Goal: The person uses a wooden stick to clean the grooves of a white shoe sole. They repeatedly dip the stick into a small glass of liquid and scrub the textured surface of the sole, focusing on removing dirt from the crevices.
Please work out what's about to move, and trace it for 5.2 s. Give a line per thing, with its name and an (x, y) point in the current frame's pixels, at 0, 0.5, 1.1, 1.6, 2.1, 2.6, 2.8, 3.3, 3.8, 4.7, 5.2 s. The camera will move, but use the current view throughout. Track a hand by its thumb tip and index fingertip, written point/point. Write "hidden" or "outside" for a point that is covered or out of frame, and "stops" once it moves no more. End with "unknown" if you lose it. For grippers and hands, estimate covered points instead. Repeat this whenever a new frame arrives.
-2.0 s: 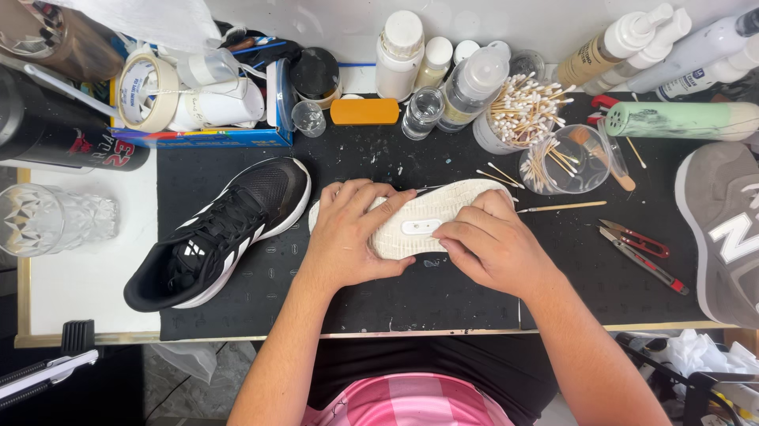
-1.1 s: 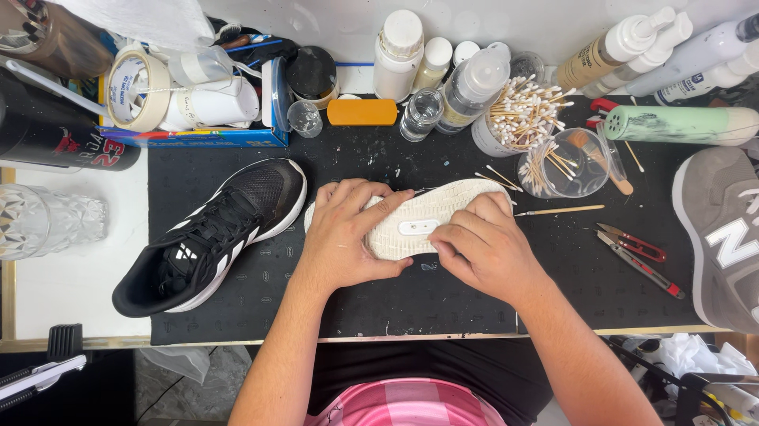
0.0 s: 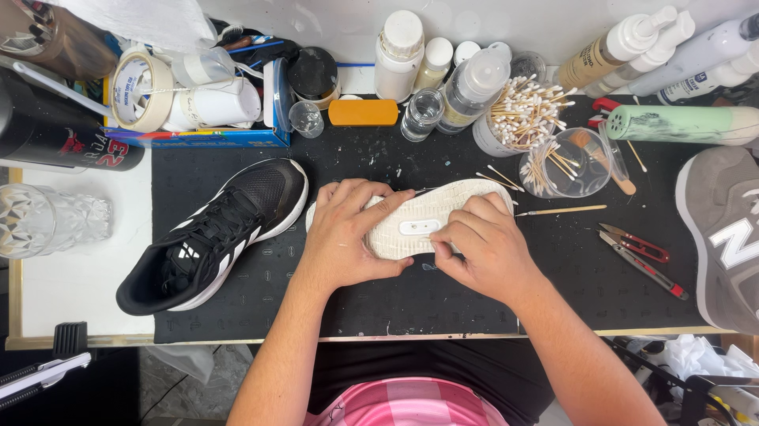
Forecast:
right hand: (438, 244)/(440, 239) (440, 251)/(442, 247) (440, 247)/(445, 245) (439, 252)/(443, 248) (442, 250)/(446, 246) (441, 250)/(447, 247) (440, 248)/(446, 243) (441, 248)/(447, 245) (446, 254)/(455, 250) (447, 247)/(454, 244) (446, 253)/(452, 250)

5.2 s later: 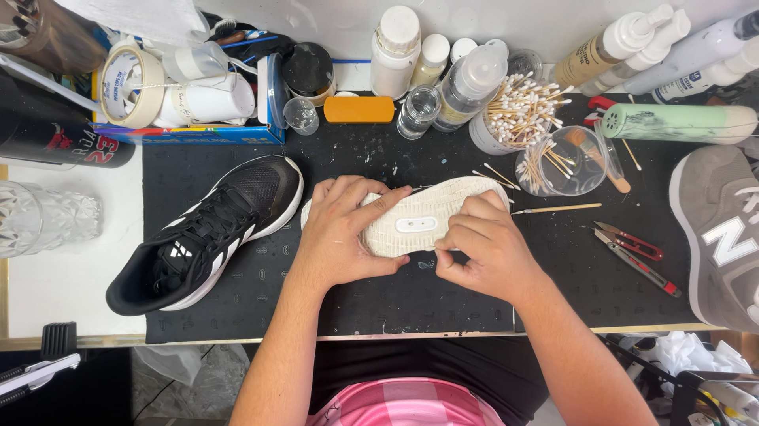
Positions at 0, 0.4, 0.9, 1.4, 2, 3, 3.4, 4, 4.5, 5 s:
wooden cotton swab: hidden hidden hidden hidden hidden hidden (470, 129) (443, 106) (479, 187) (461, 235)
right hand: (443, 251)/(449, 249) (443, 240)/(449, 237) (450, 239)/(455, 235) (448, 243)/(454, 240) (452, 248)/(459, 245) (477, 225)/(458, 215) (474, 135)/(475, 132) (435, 106)/(433, 103) (475, 189)/(484, 183) (454, 241)/(465, 235)

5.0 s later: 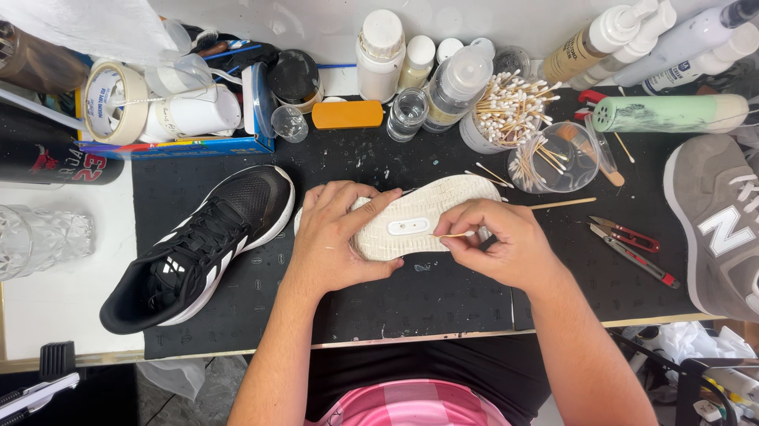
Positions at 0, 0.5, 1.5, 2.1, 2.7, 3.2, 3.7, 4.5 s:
wooden cotton swab: (454, 235) (456, 234) (457, 200) (443, 126) (459, 232) (460, 238) (461, 234) (463, 232)
right hand: (447, 241)/(457, 235) (445, 240)/(443, 235) (447, 201)/(448, 197) (445, 130)/(444, 124) (453, 236)/(463, 237) (453, 241)/(470, 243) (453, 236)/(468, 239) (455, 232)/(468, 235)

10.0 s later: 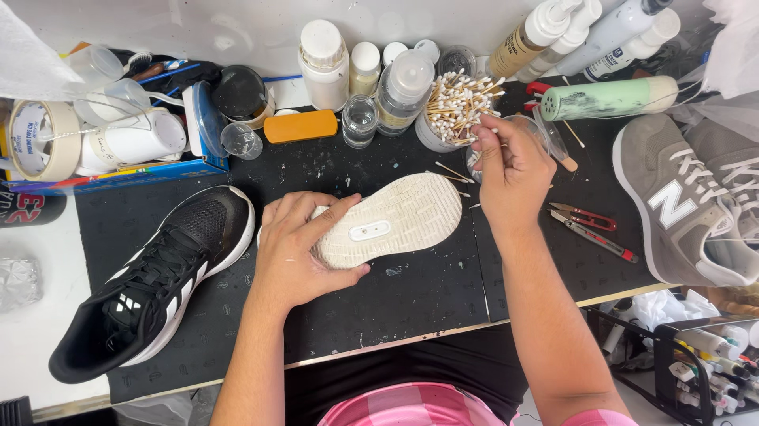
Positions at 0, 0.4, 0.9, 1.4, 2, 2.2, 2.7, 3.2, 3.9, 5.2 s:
wooden cotton swab: hidden hidden hidden hidden hidden hidden (493, 148) (374, 101) (401, 133) (422, 229)
right hand: (484, 130)/(482, 119) (489, 130)/(487, 119) (477, 140)/(499, 129) (452, 160)/(458, 144) (450, 210)/(456, 194) (448, 220)/(457, 206) (481, 173)/(502, 112) (371, 103)/(373, 89) (402, 139)/(412, 106) (413, 234)/(421, 231)

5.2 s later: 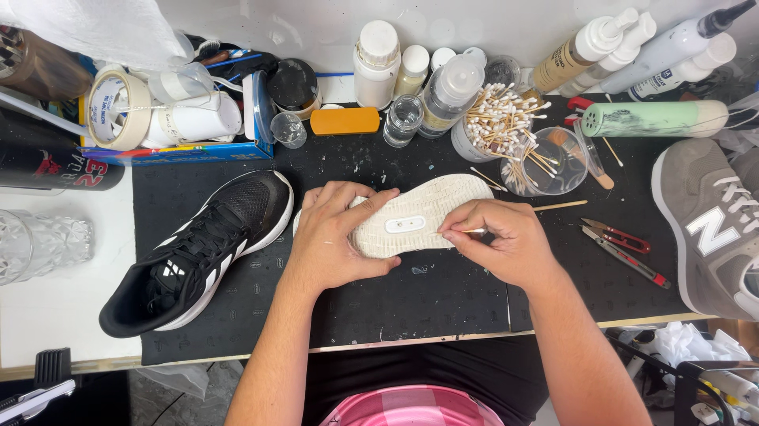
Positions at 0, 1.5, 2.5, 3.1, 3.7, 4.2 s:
wooden cotton swab: (460, 232) (425, 112) (466, 233) (465, 240) (466, 236) (468, 234)
left hand: (392, 269)/(395, 193) (392, 268)/(395, 194) (432, 255)/(421, 174) stops
right hand: (451, 236)/(459, 234) (421, 110)/(426, 110) (454, 240)/(469, 237) (455, 244)/(475, 244) (456, 239)/(474, 241) (454, 237)/(474, 236)

